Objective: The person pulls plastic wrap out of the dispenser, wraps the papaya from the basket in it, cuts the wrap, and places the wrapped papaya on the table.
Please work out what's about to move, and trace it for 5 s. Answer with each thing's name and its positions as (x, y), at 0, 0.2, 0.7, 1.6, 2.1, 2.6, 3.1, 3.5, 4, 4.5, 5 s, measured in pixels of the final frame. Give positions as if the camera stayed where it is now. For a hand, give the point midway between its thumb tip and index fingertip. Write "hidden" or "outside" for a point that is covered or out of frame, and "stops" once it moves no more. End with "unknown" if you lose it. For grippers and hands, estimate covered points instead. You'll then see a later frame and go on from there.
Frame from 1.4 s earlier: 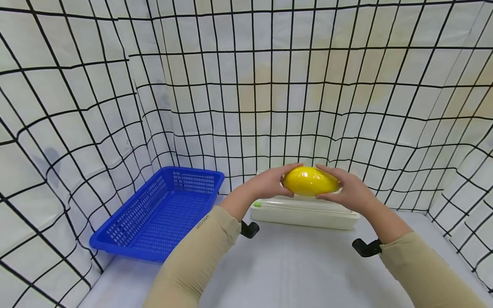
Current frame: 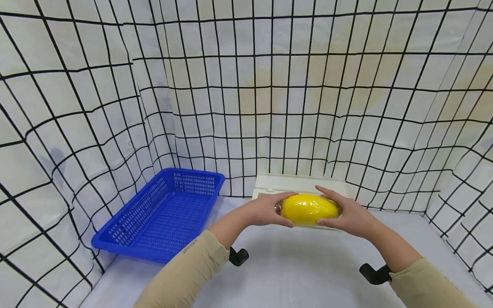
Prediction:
yellow papaya: (309, 209) (309, 215) (308, 220) (307, 216) (308, 215) (306, 212) (307, 206) (308, 198) (309, 184) (311, 170) (312, 186)
clear plastic wrap sheet: (309, 209) (309, 214) (307, 219) (306, 215) (308, 214) (306, 212) (307, 206) (308, 198) (308, 188) (310, 177) (311, 189)
left hand: (288, 209) (289, 214) (287, 217) (283, 208) (290, 215) (289, 211) (287, 204) (285, 195) (286, 181) (287, 167) (287, 184)
right hand: (305, 203) (307, 209) (302, 217) (300, 215) (301, 212) (303, 216) (306, 206) (307, 200) (307, 184) (310, 170) (311, 186)

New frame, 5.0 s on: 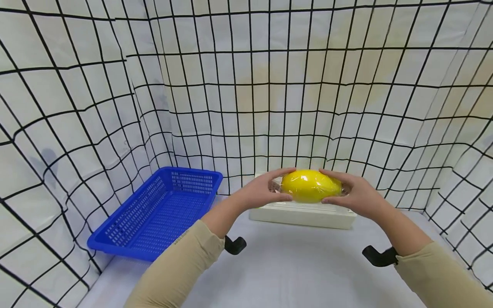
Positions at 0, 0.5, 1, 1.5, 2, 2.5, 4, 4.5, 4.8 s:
yellow papaya: (310, 186) (306, 222) (307, 228) (309, 225) (307, 225) (307, 223) (304, 220) (303, 235) (301, 230)
clear plastic wrap sheet: (310, 188) (305, 221) (308, 227) (311, 226) (310, 227) (308, 223) (303, 223) (303, 231) (302, 224)
left hand: (286, 183) (286, 215) (287, 222) (285, 216) (285, 215) (283, 210) (286, 213) (282, 231) (280, 230)
right hand: (310, 185) (306, 215) (307, 222) (320, 213) (302, 223) (300, 219) (304, 214) (299, 232) (297, 231)

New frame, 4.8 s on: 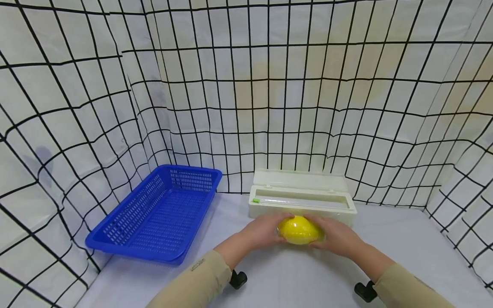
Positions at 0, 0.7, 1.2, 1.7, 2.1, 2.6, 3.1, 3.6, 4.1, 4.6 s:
yellow papaya: (300, 230) (293, 228) (287, 232) (266, 224) stops
clear plastic wrap sheet: (301, 225) (292, 223) (284, 227) (256, 221) stops
left hand: (280, 228) (278, 224) (264, 211) (245, 196) (249, 196) stops
right hand: (296, 230) (293, 227) (293, 224) (274, 207) (252, 201) (245, 202) (248, 202) (252, 202) (243, 201) (254, 203)

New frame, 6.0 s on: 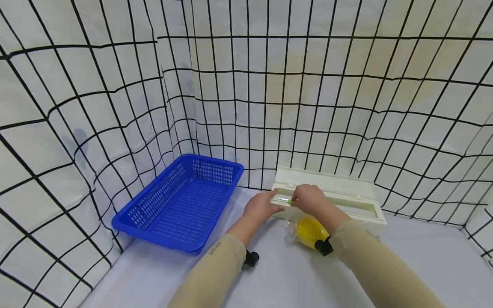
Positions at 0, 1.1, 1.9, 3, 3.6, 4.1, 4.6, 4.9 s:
clear plastic wrap sheet: (310, 228) (310, 228) (310, 228) (310, 228) (310, 228) (310, 228) (310, 228) (336, 243)
green slide cutter: (290, 202) (288, 201) (314, 205) (354, 213) (381, 218) stops
right hand: (282, 205) (280, 203) (304, 208) (344, 216) (372, 221) (367, 213) (357, 223) (358, 222)

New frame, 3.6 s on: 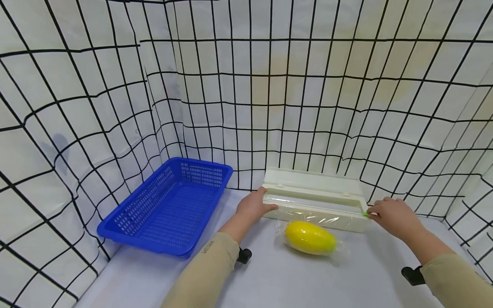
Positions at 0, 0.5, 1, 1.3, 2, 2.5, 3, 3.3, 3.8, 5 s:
yellow papaya: (310, 238) (310, 238) (310, 238) (310, 238) (310, 238) (310, 238) (310, 238) (310, 238) (310, 238) (318, 249)
clear plastic wrap sheet: (311, 232) (311, 232) (311, 232) (313, 236) (312, 238) (313, 243) (312, 250) (312, 250) (312, 246) (311, 241)
left hand: (263, 197) (263, 197) (262, 196) (264, 199) (269, 214) (266, 225) (263, 241) (263, 242) (263, 234) (288, 234)
right hand: (357, 217) (352, 209) (344, 219) (344, 218) (348, 228) (351, 241) (351, 260) (348, 265) (347, 254) (304, 228)

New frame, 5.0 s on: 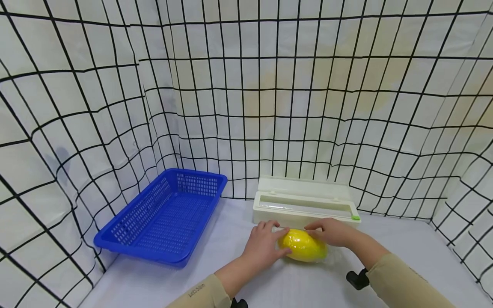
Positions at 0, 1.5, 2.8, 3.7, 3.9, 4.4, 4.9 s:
clear plastic wrap sheet: (303, 246) (306, 264) (306, 260) (304, 258) (305, 257) (305, 256) (305, 252)
left hand: (281, 239) (287, 232) (293, 280) (289, 275) (290, 272) (287, 269) (292, 263)
right hand: (296, 232) (303, 251) (316, 288) (309, 277) (303, 281) (299, 275) (299, 264)

